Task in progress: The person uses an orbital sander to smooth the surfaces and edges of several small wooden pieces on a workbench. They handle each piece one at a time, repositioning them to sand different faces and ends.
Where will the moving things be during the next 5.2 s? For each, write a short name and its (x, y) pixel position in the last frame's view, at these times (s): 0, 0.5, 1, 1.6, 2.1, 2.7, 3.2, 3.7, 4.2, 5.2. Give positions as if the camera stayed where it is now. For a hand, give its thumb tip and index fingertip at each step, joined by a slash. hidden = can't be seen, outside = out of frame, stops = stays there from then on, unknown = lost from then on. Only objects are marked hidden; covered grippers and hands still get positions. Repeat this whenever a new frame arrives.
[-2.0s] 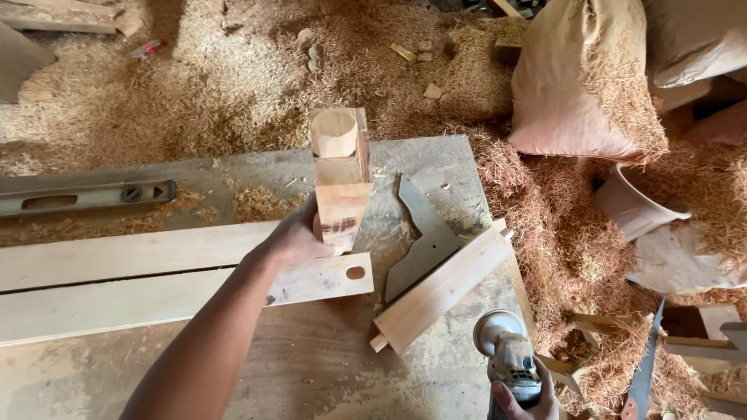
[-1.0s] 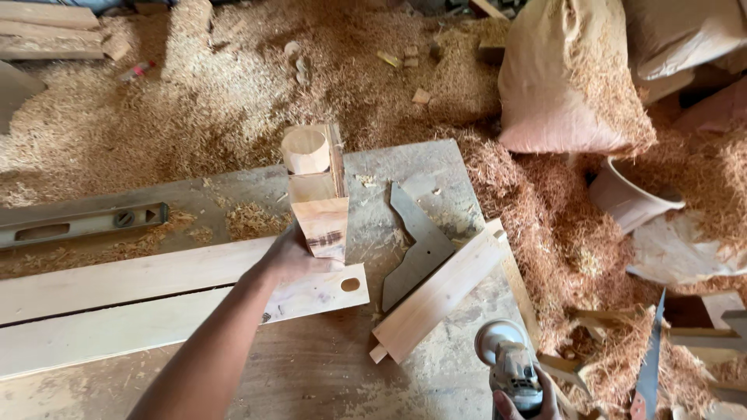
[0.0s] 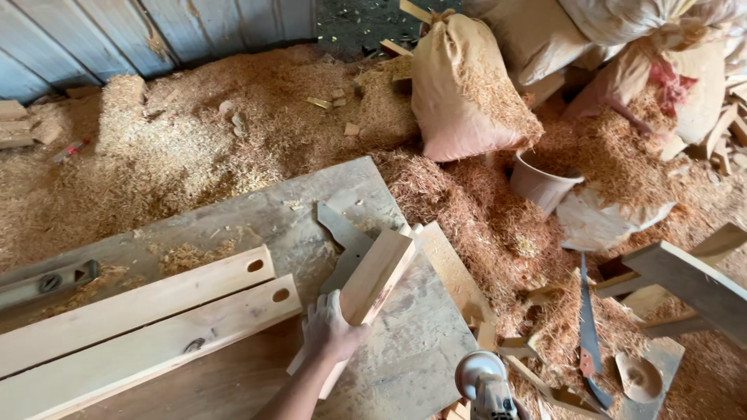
handheld disc sander: (490, 391) (507, 399) (470, 401) outside outside outside outside (493, 386) outside (455, 382)
short wooden block with tenons: (364, 294) (367, 283) (325, 405) (318, 403) (326, 402) (333, 397) (323, 402) (328, 397) (332, 382) (327, 392)
left hand: (364, 325)/(336, 287) (345, 342)/(316, 297) outside/(263, 417) outside outside/(268, 419) outside/(268, 409) outside outside/(256, 416) (266, 412)/(282, 403) (255, 419)/(273, 413)
right hand: (475, 401)/(507, 382) (498, 414)/(524, 391) outside/(489, 377) outside outside outside outside/(411, 387) (475, 393)/(507, 360) outside (436, 388)/(463, 352)

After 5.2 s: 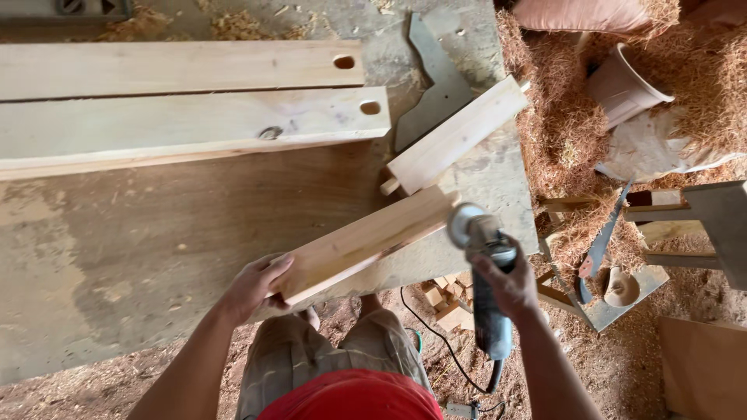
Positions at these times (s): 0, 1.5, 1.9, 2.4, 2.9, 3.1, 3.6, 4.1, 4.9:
handheld disc sander: (489, 259) (551, 280) (548, 274) (454, 268) (368, 287) (315, 293) (214, 316) (227, 312) (410, 251)
short wooden block with tenons: (362, 245) (484, 170) stops
short wooden block with tenons: (456, 135) (472, 116) (430, 159) (266, 258) (242, 276) (217, 282) (224, 266) (224, 265) (236, 251)
left hand: (286, 256)/(295, 257) (448, 161)/(434, 110) (395, 203)/(387, 153) (235, 329)/(194, 266) (223, 329)/(187, 285) (211, 326)/(175, 281) (203, 318)/(183, 281) (206, 317)/(184, 285) (178, 282)/(186, 273)
right hand: (475, 259)/(497, 237) (543, 290)/(561, 283) (540, 283)/(555, 270) (445, 285)/(468, 252) (351, 311)/(382, 261) (297, 323)/(328, 264) (192, 358)/(230, 286) (206, 352)/(241, 284) (389, 257)/(425, 222)

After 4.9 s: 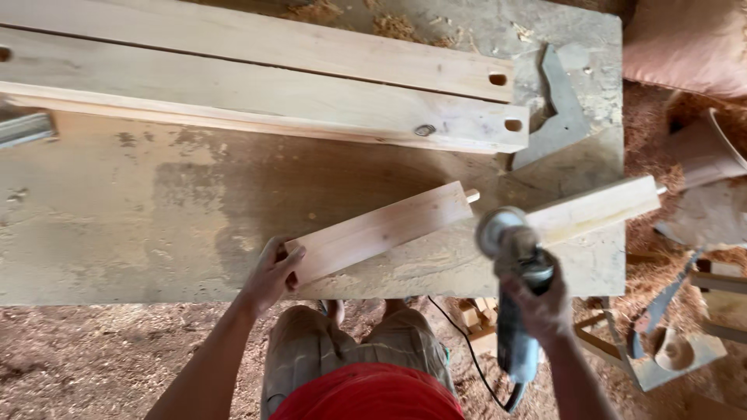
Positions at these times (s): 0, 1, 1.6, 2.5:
handheld disc sander: (521, 274) (360, 292) (540, 248) (607, 357)
short wooden block with tenons: (377, 234) (386, 223) (372, 235) (568, 203)
left hand: (302, 248)/(299, 242) (304, 233)/(303, 247) (289, 245)/(291, 253) (554, 235)/(546, 186)
right hand: (505, 275)/(535, 251) (345, 328)/(368, 270) (528, 244)/(545, 231) (602, 365)/(618, 361)

